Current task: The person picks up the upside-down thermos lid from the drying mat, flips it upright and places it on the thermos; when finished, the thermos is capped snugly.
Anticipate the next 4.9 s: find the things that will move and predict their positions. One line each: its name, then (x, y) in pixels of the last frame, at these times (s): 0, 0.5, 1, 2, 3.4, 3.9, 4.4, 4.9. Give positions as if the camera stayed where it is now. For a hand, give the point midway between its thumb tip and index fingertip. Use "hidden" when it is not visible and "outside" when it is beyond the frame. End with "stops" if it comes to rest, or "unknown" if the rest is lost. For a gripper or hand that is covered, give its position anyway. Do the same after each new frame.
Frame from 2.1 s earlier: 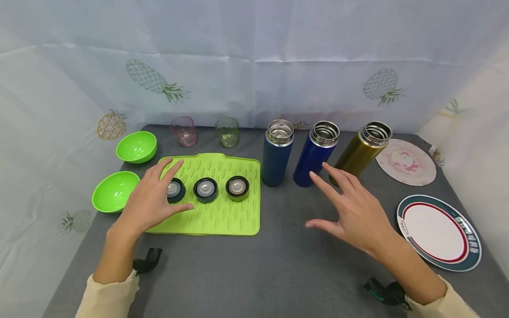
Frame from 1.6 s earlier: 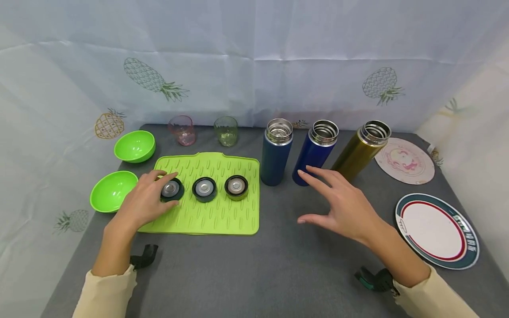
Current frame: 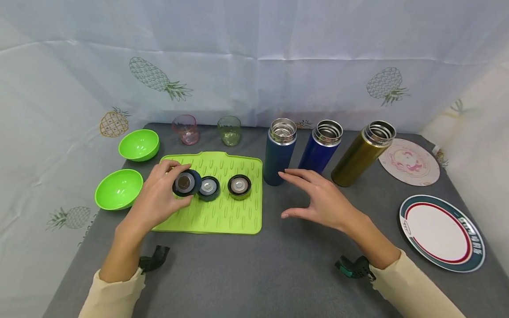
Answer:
dark blue thermos lid with black top: (186, 183) (204, 186) (227, 188) (253, 191) (259, 191) stops
left hand: (187, 183) (206, 186) (230, 189) (257, 195) (258, 193) (255, 190) stops
right hand: (281, 198) (276, 197) (269, 192) (264, 188) (268, 189) stops

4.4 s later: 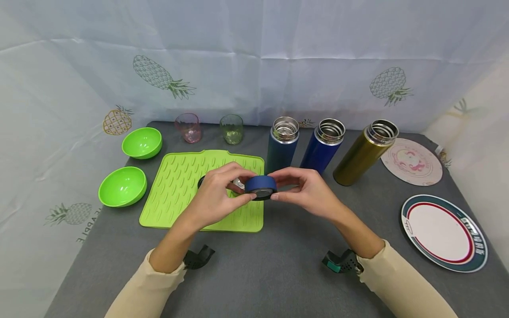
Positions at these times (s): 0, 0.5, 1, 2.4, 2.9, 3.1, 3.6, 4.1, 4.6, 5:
dark blue thermos lid with black top: (261, 186) (261, 186) (262, 189) (263, 189) (261, 188) (258, 185) (251, 173) (248, 156) (246, 154) (243, 153)
left hand: (256, 190) (255, 189) (256, 190) (261, 195) (258, 195) (256, 191) (248, 180) (244, 162) (243, 159) (240, 159)
right hand: (271, 189) (270, 189) (268, 186) (269, 191) (267, 190) (270, 185) (291, 159) (292, 146) (287, 139) (281, 138)

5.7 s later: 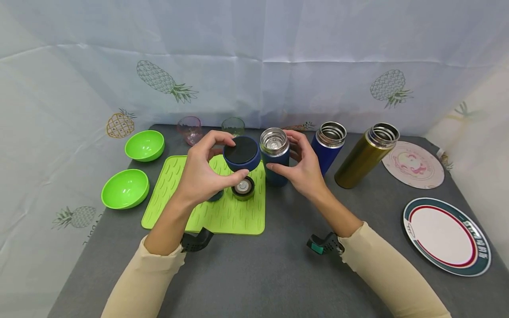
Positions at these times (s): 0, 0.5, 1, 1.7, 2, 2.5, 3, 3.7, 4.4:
dark blue thermos lid with black top: (242, 154) (243, 153) (250, 156) (255, 155) (257, 154) (261, 157) (264, 157) (265, 156) (267, 154)
dark teal-blue thermos: (275, 159) (278, 174) stops
left hand: (238, 159) (240, 160) (246, 162) (250, 163) (254, 162) (258, 164) (261, 165) (266, 161) (268, 159)
right hand: (276, 149) (273, 161) (273, 167) (269, 169) (271, 168) (271, 169) (272, 168) stops

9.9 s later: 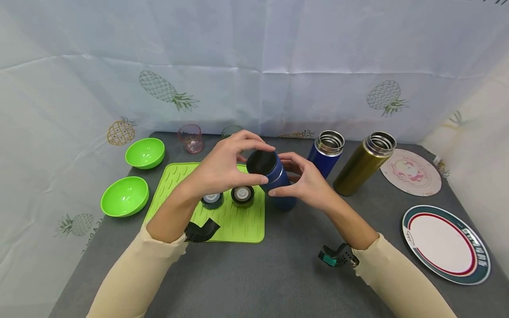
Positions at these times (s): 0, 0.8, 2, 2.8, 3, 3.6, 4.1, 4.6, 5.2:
left hand: (269, 166) (267, 175) (268, 178) (272, 168) (271, 171) (273, 166) (274, 167) (273, 170) (273, 164)

